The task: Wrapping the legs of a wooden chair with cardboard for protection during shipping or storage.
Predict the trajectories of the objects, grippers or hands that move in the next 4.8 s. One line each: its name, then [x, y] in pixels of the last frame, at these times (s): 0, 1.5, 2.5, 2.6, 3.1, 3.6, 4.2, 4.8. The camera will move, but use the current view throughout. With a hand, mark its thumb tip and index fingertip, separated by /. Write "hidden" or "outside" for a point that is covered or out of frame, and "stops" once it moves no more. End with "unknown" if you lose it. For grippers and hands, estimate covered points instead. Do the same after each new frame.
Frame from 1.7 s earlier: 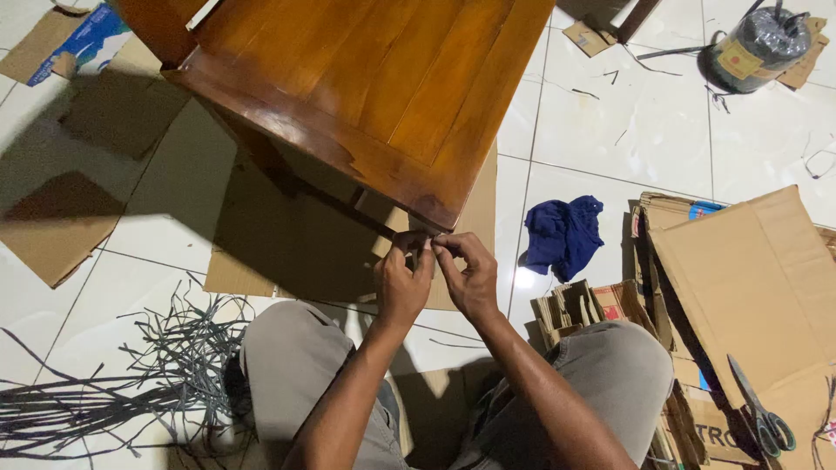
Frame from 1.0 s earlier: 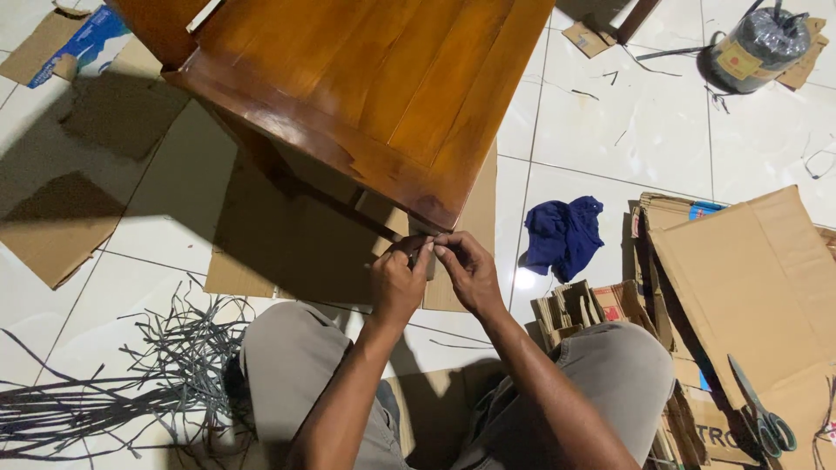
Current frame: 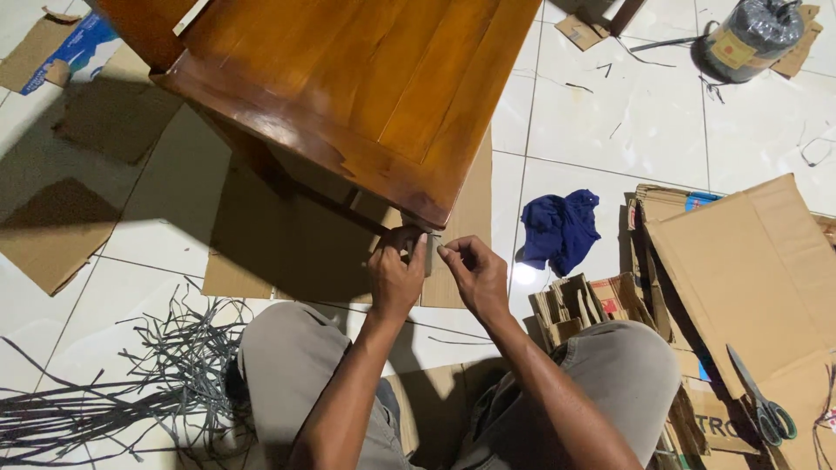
black plastic tie string: [434, 236] [430, 263] [443, 230] stops
black plastic tie string: hidden hidden [365, 366] [363, 364] [324, 367] [343, 366] [351, 364] [372, 357]
left hand: [423, 239]/[411, 244] [420, 263]/[409, 258] [306, 329]/[312, 324] [295, 335]/[301, 329] [287, 343]/[287, 339] [292, 345]/[297, 337] [332, 378]/[325, 376] [362, 351]/[362, 340]
right hand: [442, 252]/[446, 254] [439, 286]/[440, 283] [392, 344]/[386, 330] [389, 354]/[384, 336] [375, 393]/[379, 376] [384, 358]/[380, 347] [373, 371]/[363, 353] [353, 317]/[346, 322]

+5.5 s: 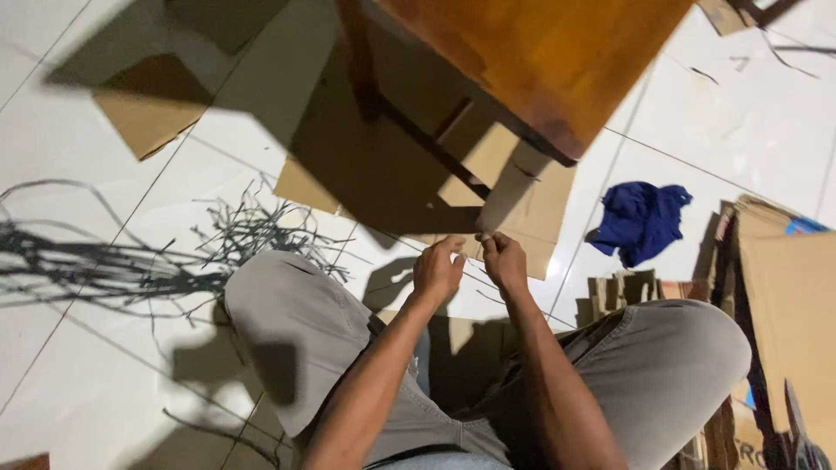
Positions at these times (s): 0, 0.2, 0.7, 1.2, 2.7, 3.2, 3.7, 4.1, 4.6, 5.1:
black plastic tie string: [473, 240] [509, 225] [508, 220] [519, 200] [477, 205] [471, 226] [489, 220] [476, 221] [475, 232] [478, 217]
left hand: [461, 258]/[463, 244] [482, 229]/[466, 204] [486, 200]/[472, 213] [483, 202]/[463, 196] [459, 187]/[462, 188] [454, 219]/[440, 212] [487, 212]/[487, 211] [481, 210]/[482, 209] [484, 224]/[483, 222] [472, 228]/[473, 225]
right hand: [482, 239]/[478, 248] [509, 237]/[500, 236] [506, 232]/[498, 231] [518, 209]/[515, 210] [484, 207]/[501, 182] [494, 207]/[508, 198] [496, 225]/[494, 210] [482, 238]/[479, 225] [476, 239]/[472, 237] [487, 212]/[489, 205]

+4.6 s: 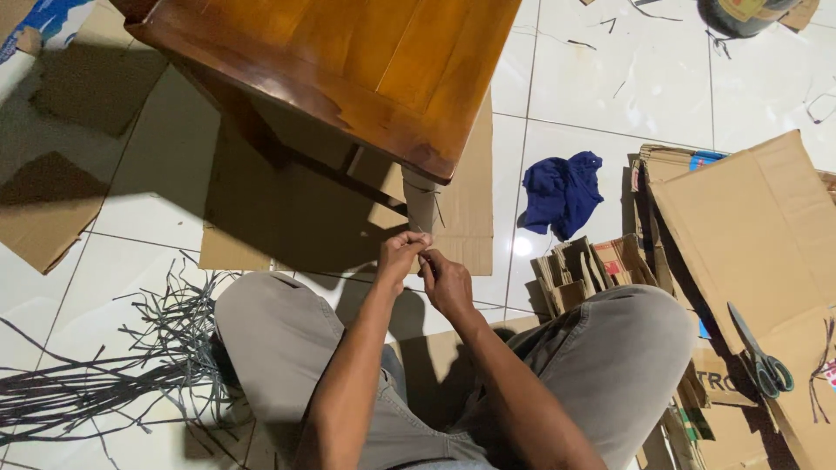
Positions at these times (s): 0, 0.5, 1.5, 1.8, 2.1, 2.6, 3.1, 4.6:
black plastic tie string: [423, 253] [422, 236] [432, 241] [433, 237] [435, 238] [432, 239] [424, 237] [431, 229]
right hand: [425, 262]/[421, 260] [428, 232]/[428, 224] [438, 248]/[435, 243] [444, 248]/[438, 240] [445, 250]/[440, 239] [436, 244]/[434, 236] [433, 241]/[428, 235] [434, 232]/[432, 230]

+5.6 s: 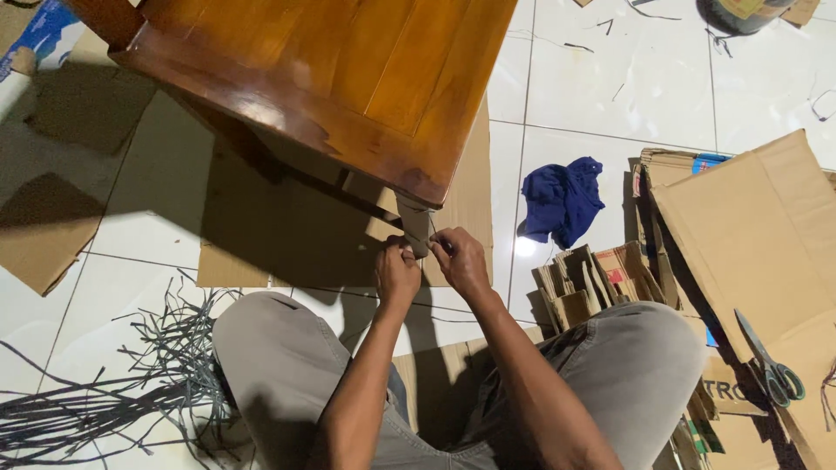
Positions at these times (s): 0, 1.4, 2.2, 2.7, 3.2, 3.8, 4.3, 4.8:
left hand: [407, 253]/[408, 256] [417, 251]/[419, 243] [410, 264]/[422, 261] [411, 261]/[418, 257] [415, 250]/[423, 251] [418, 246]/[424, 252] stops

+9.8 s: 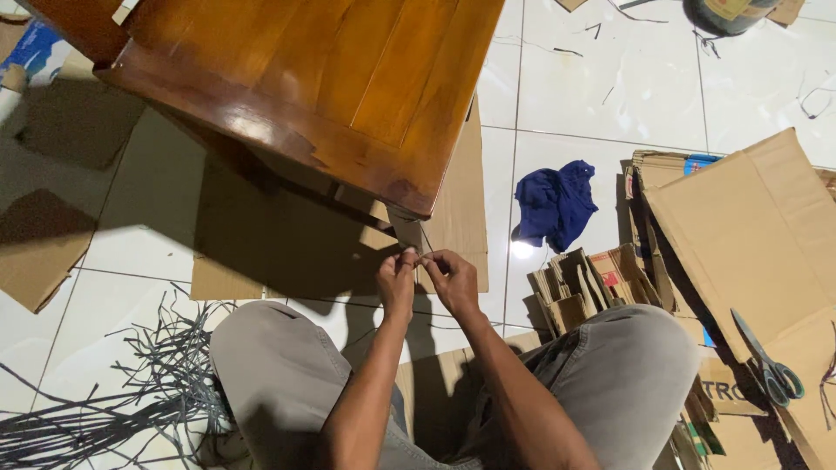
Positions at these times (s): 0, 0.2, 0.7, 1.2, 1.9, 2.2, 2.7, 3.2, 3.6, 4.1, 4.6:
black plastic tie string: [418, 257] [416, 256] [419, 257] [423, 253] [429, 250] [431, 246] [423, 244] [427, 252] [427, 253] [417, 247] [418, 249]
left hand: [412, 252]/[415, 258] [414, 246]/[414, 259] [411, 255]/[411, 258] [413, 257]/[417, 254] [413, 261]/[415, 255] [407, 258]/[398, 256] [403, 254]/[406, 253] [421, 263]/[427, 260] [415, 263]/[423, 260] [395, 256]/[399, 256] [399, 256]/[399, 259]
right hand: [425, 262]/[426, 261] [423, 262]/[423, 257] [425, 262]/[426, 258] [431, 254]/[431, 253] [444, 243]/[445, 246] [442, 237]/[446, 242] [431, 232]/[438, 234] [434, 248]/[437, 250] stops

